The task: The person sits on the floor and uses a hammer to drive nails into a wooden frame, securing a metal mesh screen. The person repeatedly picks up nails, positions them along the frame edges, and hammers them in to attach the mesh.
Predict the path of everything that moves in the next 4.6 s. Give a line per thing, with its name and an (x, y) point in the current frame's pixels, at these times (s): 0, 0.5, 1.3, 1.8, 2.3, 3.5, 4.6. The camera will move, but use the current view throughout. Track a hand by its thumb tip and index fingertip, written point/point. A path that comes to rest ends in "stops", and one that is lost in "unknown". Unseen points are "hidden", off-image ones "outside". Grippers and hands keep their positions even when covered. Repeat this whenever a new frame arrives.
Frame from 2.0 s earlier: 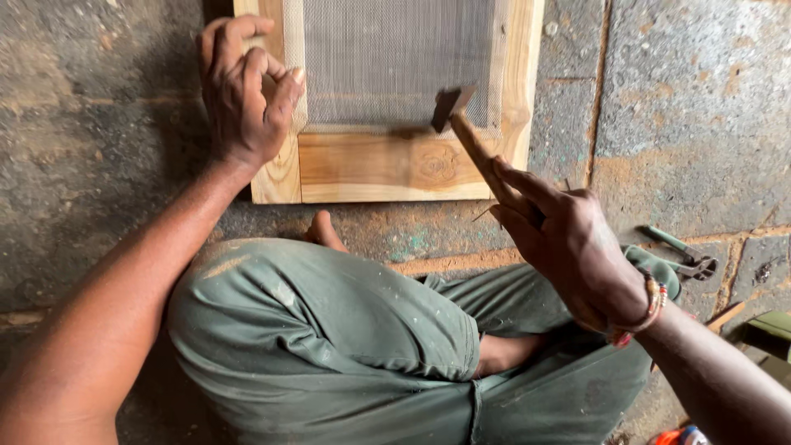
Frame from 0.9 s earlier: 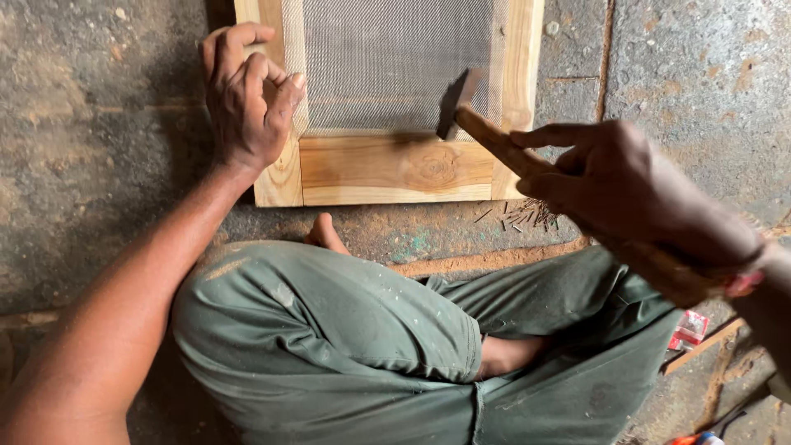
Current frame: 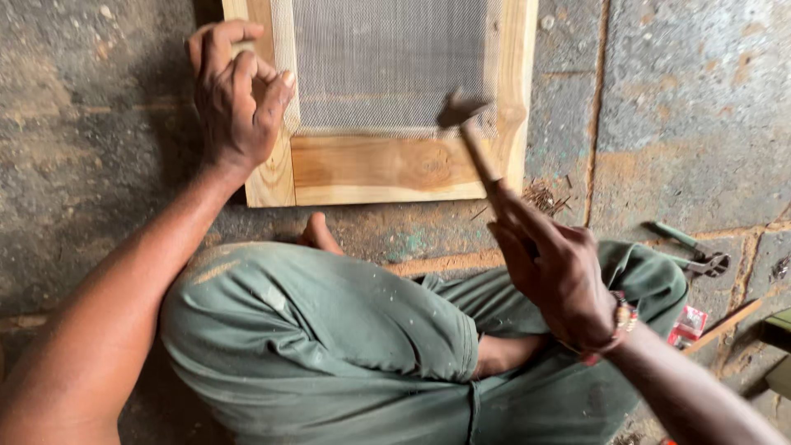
hammer with wooden handle: (497, 192) (477, 204) (430, 313) (408, 303) stops
left hand: (283, 78)/(263, 85) (292, 72)/(267, 85) (507, 129)/(494, 45) (458, 211)/(444, 155) (413, 132)/(396, 102) (408, 128)/(389, 97) (405, 122)/(386, 90)
right hand: (493, 225)/(505, 182) (474, 233)/(481, 196) (446, 313)/(436, 287) (562, 223)/(559, 220) (528, 210)/(525, 213) (524, 206)/(517, 190) (513, 204)/(512, 190)

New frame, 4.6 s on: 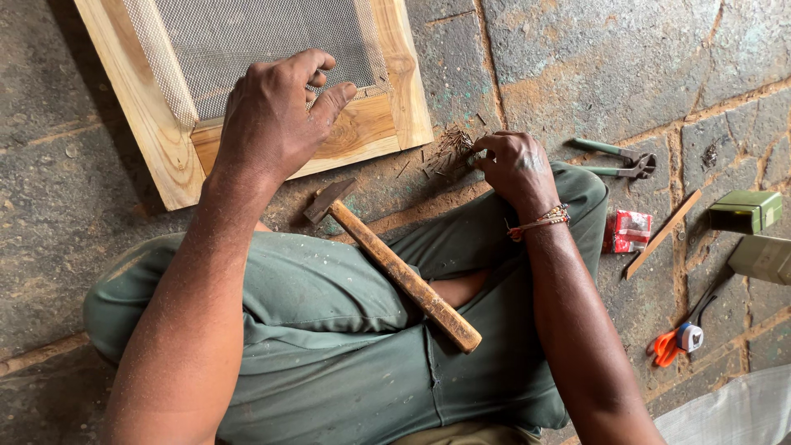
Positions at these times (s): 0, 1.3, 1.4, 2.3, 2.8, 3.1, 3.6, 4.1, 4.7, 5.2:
hammer with wooden handle: (393, 266) (393, 266) (401, 280) (395, 284) (393, 285) (390, 287) (391, 284) (390, 284) (395, 279) (407, 84)
small metal nail: hidden hidden hidden hidden hidden hidden (289, 77) (303, 64) hidden hidden
left hand: (350, 93)/(327, 66) (303, 69)/(296, 76) (294, 76)/(288, 82) (284, 85)/(280, 92) (281, 83)/(281, 90) (283, 86)/(280, 93) (285, 82)/(282, 89) (291, 87)/(285, 93) (283, 91)/(277, 94) (278, 102)/(279, 105)
right hand: (477, 160)/(474, 147) (396, 219)/(389, 199) (385, 234)/(380, 211) (370, 257)/(369, 222) (368, 256)/(367, 223) (365, 256)/(365, 224) (367, 257)/(367, 224) (367, 260)/(367, 225) (371, 255)/(366, 228) (395, 79)/(380, 39)

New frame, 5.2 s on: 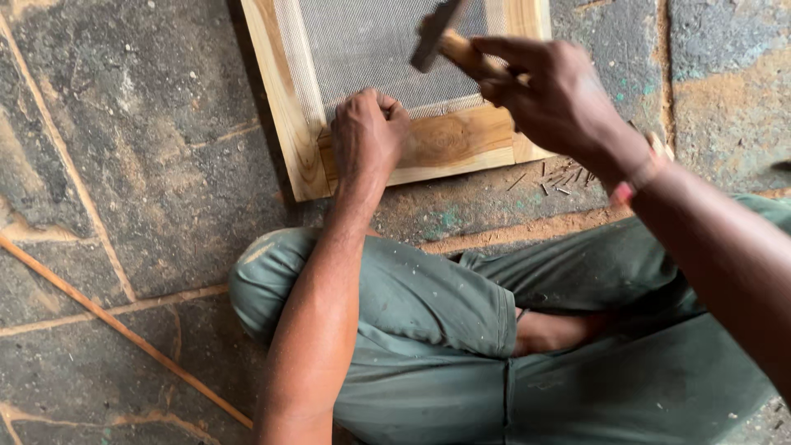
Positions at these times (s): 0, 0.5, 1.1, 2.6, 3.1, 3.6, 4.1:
hammer with wooden handle: (513, 80) (501, 65) (498, 91) (505, 155) (492, 179) (452, 139) (470, 127)
small metal nail: hidden (386, 107) (397, 104) (412, 92) stops
left hand: (394, 112)/(393, 115) (395, 112)/(392, 117) (398, 113)/(393, 110) (342, 84)/(306, 76) (369, 74)/(333, 84) (357, 88)/(338, 83) (355, 92)/(342, 90)
right hand: (481, 84)/(469, 44) (454, 73)/(433, 45) (468, 89)/(453, 61) (493, 164)/(501, 132) (476, 181)/(489, 121) (435, 143)/(432, 97) (452, 143)/(454, 123)

